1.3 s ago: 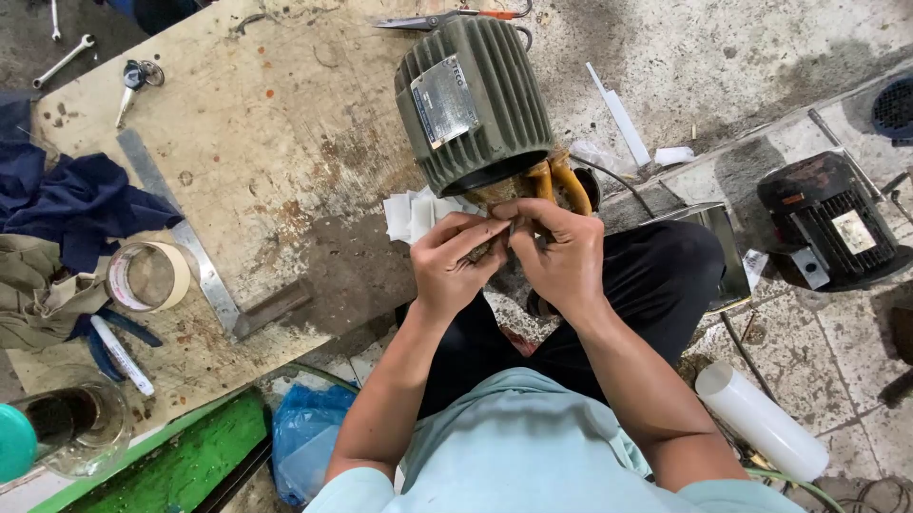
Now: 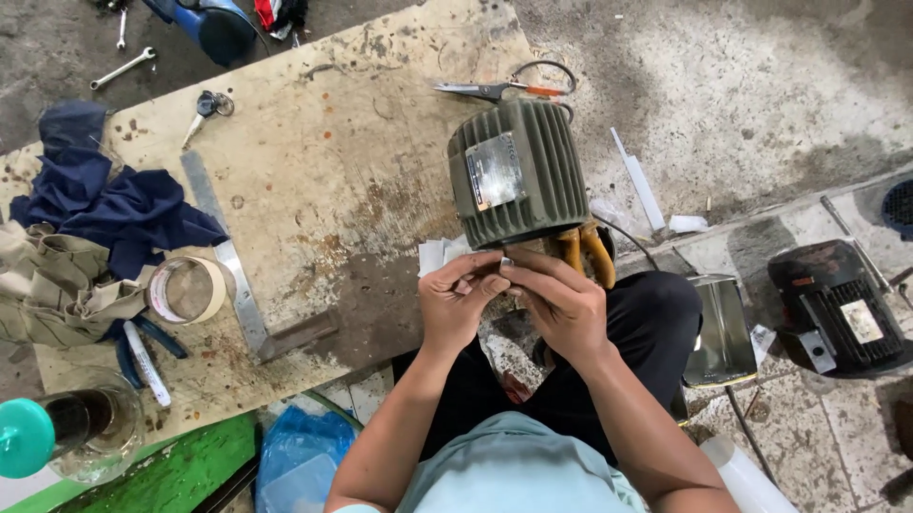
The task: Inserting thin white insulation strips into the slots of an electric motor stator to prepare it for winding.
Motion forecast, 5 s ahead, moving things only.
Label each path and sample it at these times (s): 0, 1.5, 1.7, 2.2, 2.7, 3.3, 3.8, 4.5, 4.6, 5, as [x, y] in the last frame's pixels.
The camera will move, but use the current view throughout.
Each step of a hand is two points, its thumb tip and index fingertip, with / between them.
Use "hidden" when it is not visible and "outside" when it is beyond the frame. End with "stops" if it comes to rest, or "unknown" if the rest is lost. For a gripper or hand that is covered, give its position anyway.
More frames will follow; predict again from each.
green finned motor stator: [518, 171] [508, 168] [481, 173] [414, 168] stops
left hand: [497, 281]/[494, 244] [521, 243]/[461, 113] [499, 239]/[436, 134] [438, 227]/[356, 110] [386, 153]/[368, 99] [380, 152]/[360, 105] [380, 151]/[360, 103] [380, 155]/[365, 106] [384, 158]/[368, 109] [380, 155]/[373, 108]
right hand: [505, 279]/[494, 270] [525, 240]/[528, 229] [513, 239]/[516, 225] [455, 221]/[454, 211] [441, 216]/[453, 217] [451, 214]/[458, 190] [425, 234]/[446, 221] [433, 229]/[448, 224] [430, 225]/[442, 216] [450, 211]/[453, 208]

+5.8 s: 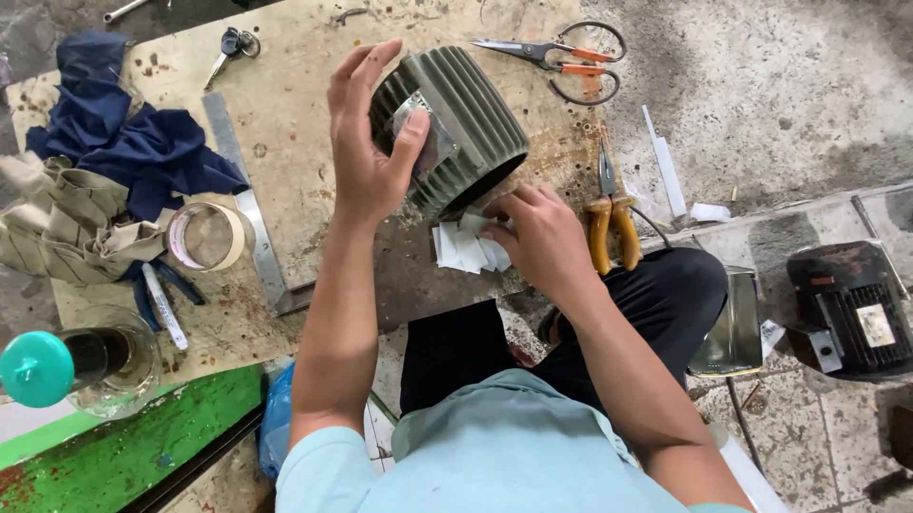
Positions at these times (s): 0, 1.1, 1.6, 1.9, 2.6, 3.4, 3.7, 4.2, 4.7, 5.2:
yellow-handled long-nose pliers: [609, 207] [607, 190] [601, 189] [598, 195] [580, 209] [570, 222] [558, 224] [541, 239] [562, 229] [564, 232]
small white insulation strip: hidden [495, 227] [528, 213] [534, 213] [534, 221] [531, 220] [527, 215] [524, 214] [522, 214] [516, 214]
left hand: [426, 113]/[399, 48] [493, 230]/[494, 215] [527, 222]/[526, 200] [531, 213]/[536, 197] [522, 222]/[528, 209] [516, 224]/[524, 205] [525, 221]/[525, 200] [511, 214]/[521, 210] [521, 221]/[516, 207] [507, 216]/[512, 202]
right hand: [479, 233]/[489, 214] [553, 226]/[554, 214] [605, 206]/[609, 165] [567, 203]/[563, 173] [539, 217]/[533, 217] [533, 213]/[546, 226] [533, 213]/[535, 210] [524, 228]/[529, 216] [533, 214]/[535, 211] [534, 243]/[541, 231]

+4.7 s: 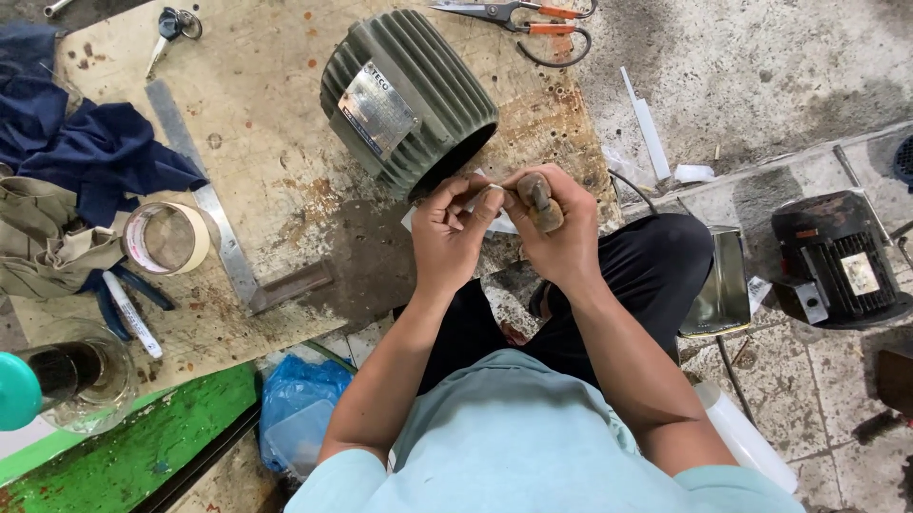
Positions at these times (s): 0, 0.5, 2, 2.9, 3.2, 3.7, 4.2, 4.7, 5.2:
yellow-handled long-nose pliers: [539, 201] [541, 203] [545, 228] [565, 220] [565, 219] [557, 247] [553, 265] [541, 261] [537, 248]
small white insulation strip: [495, 188] [489, 189] [496, 207] [517, 203] [517, 206] [511, 229] [515, 238] [502, 234] [495, 225]
left hand: [495, 196]/[489, 182] [479, 192]/[484, 176] [498, 207]/[475, 186] [518, 213]/[515, 195] [511, 216]/[510, 197] [505, 222]/[507, 216] [510, 232]/[516, 228] [507, 241]/[502, 225] [496, 238]/[487, 217]
right hand: [506, 187]/[507, 184] [510, 218]/[517, 205] [504, 228]/[531, 236] [519, 199]/[522, 207] [524, 202]/[521, 198] [522, 221]/[522, 217] [532, 244]/[524, 233] [525, 270]/[507, 228] [523, 250]/[521, 225]

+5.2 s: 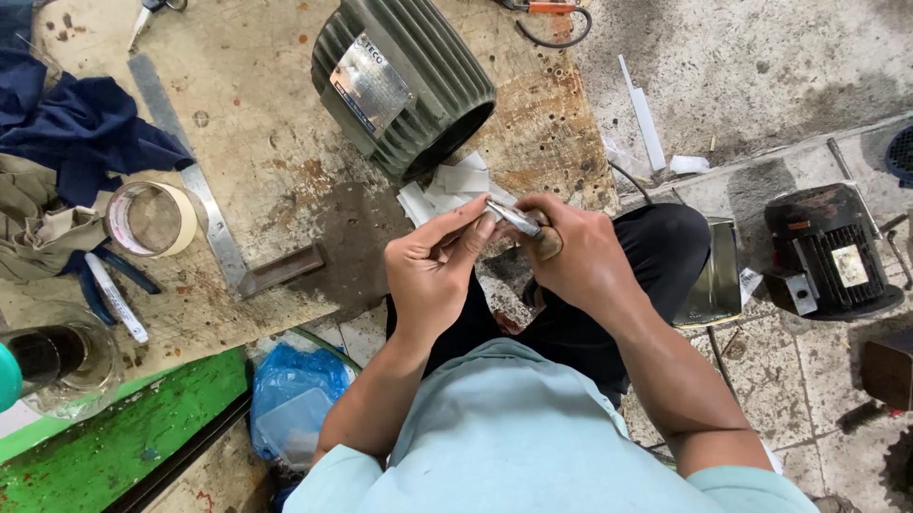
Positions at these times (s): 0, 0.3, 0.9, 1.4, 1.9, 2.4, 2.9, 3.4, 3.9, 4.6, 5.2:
yellow-handled long-nose pliers: [534, 232] [524, 229] [520, 233] [530, 174] stops
small white insulation strip: [491, 211] [487, 207] [477, 207] [478, 216] [502, 195] [494, 187] [505, 190] [490, 192] [484, 184] [495, 188] [473, 183]
left hand: [491, 223]/[483, 201] [487, 217]/[479, 199] [466, 208]/[477, 196] [483, 210]/[497, 166] [497, 210]/[498, 185] [486, 203]/[487, 184] [497, 201]/[500, 192] [494, 201]/[476, 186] [489, 198]/[483, 184] [485, 203]/[477, 181] [471, 192]/[474, 166]
right hand: [519, 237]/[517, 211] [513, 243]/[507, 205] [509, 248]/[510, 202] [497, 227]/[484, 225] [509, 192]/[507, 187] [502, 192]/[500, 185] [516, 191]/[502, 181] [520, 181]/[507, 176] [498, 186]/[496, 184] [490, 197]/[493, 165] [479, 204]/[467, 187]

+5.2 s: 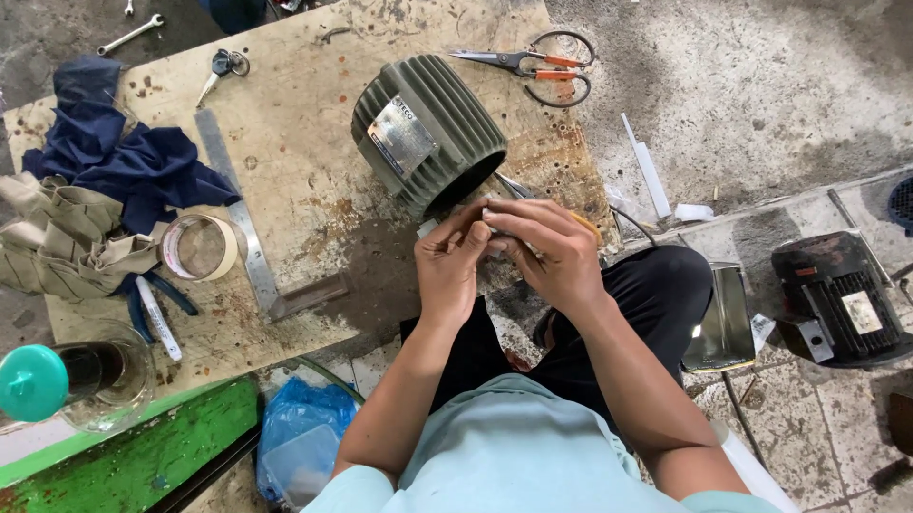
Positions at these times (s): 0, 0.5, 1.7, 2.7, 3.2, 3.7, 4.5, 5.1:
left hand: [485, 224]/[487, 202] [473, 234]/[477, 219] [433, 212]/[364, 145] [432, 211]/[363, 145] [433, 211]/[362, 144] [431, 212]/[365, 144] [431, 209]/[365, 139] [132, 462]/[202, 303]
right hand: [491, 233]/[481, 217] [492, 235]/[489, 218] [443, 180]/[459, 180] [444, 183]/[459, 175] [444, 192]/[457, 191] [441, 198]/[470, 186] [456, 196]/[476, 200] [476, 215]/[472, 202]

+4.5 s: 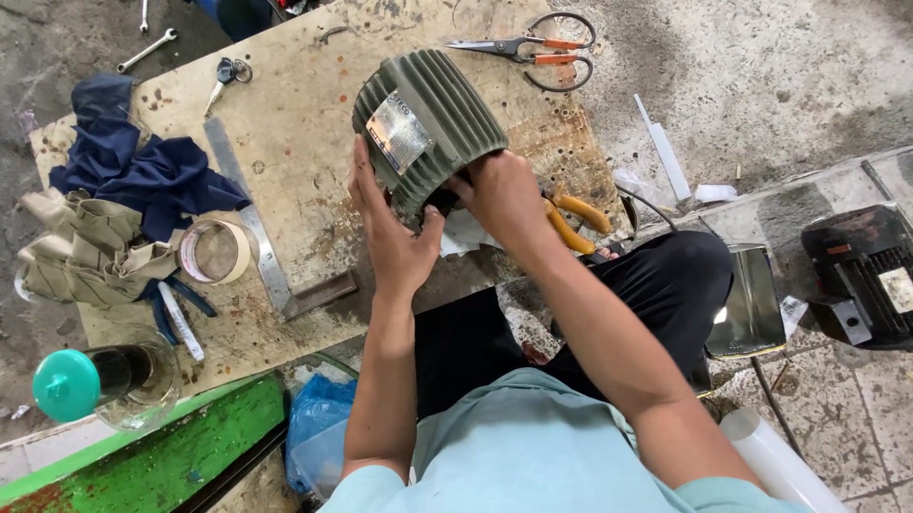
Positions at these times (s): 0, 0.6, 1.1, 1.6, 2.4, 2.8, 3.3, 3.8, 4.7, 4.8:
small white insulation strip: hidden hidden hidden [475, 193] [505, 212] [493, 209] [494, 225] stops
left hand: [429, 205]/[357, 139] [132, 460]/[180, 309] unknown
right hand: [457, 191]/[476, 193] [476, 209]/[471, 195] [469, 211]/[474, 202] [474, 198]/[473, 190] [502, 211]/[512, 208] [503, 208]/[499, 186] [505, 229]/[502, 225] [502, 219]/[503, 217] [499, 228]/[503, 221] [496, 228]/[500, 224]

